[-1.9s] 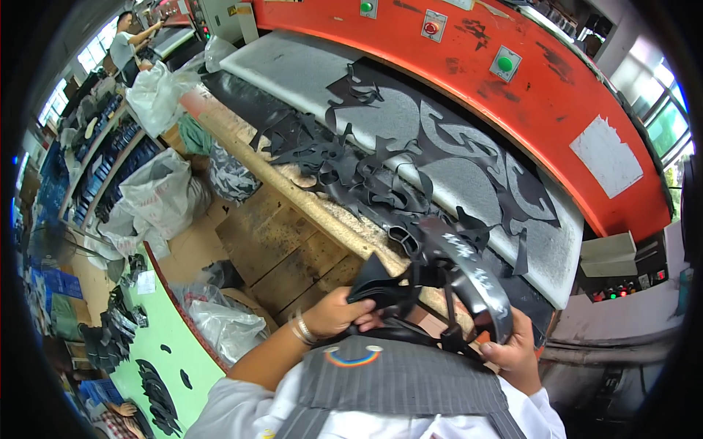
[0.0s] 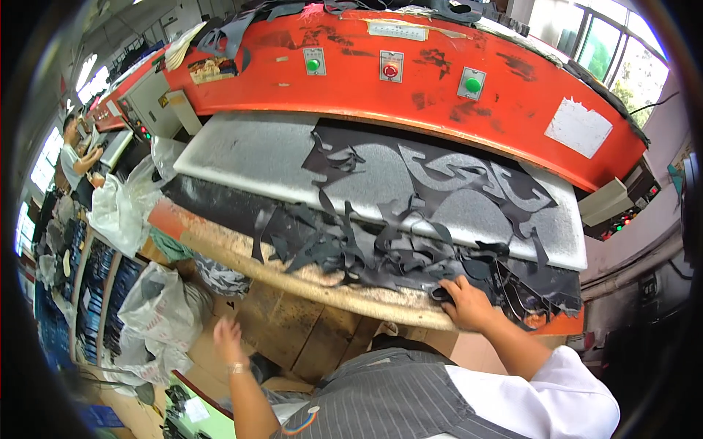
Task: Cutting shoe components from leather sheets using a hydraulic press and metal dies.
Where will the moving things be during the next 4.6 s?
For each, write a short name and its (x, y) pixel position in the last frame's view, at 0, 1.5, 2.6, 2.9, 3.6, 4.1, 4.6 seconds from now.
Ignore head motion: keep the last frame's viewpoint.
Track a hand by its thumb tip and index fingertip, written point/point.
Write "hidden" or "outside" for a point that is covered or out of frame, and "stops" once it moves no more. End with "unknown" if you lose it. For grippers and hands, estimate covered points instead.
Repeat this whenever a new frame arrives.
small metal cutting die: (443, 293) (332, 193) hidden hidden (322, 172) (311, 181) (308, 181)
sliding press table with white cutting board: (373, 198) (373, 198) (300, 188) (298, 184) (286, 172) (286, 172) (311, 191)
black leather sheet with cutouts: (423, 187) (423, 187) (382, 183) (388, 174) (369, 151) (369, 151) (402, 180)
left hand: (223, 323)/(224, 318) (306, 187)/(305, 182) (254, 244)/(253, 245) (256, 245)/(252, 248) (294, 168)/(297, 152) (286, 173)/(287, 147) (289, 170)/(292, 150)
right hand: (444, 306)/(443, 284) (329, 199)/(331, 176) (416, 127)/(429, 119) (333, 146)/(340, 141) (328, 152)/(312, 143) (303, 189)/(307, 145) (300, 184)/(317, 159)

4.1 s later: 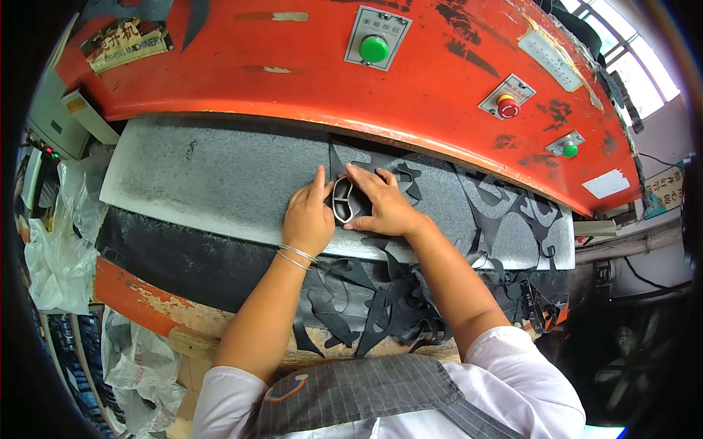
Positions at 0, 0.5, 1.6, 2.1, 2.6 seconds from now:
small metal cutting die: (344, 200) (338, 188) hidden hidden (362, 189)
sliding press table with white cutting board: (335, 219) (362, 229) (398, 233) (431, 231) (441, 226)
black leather sheet with cutouts: (461, 203) (474, 220) (480, 235) (484, 221) (482, 215)
left hand: (322, 205)/(321, 166) (320, 193)/(319, 161) (348, 355)/(341, 351) (334, 357)/(330, 349) (325, 335)/(322, 337)
right hand: (352, 227)/(351, 162) (344, 217)/(353, 173) (370, 342)/(364, 319) (334, 191)/(322, 176) (362, 191)/(361, 188)

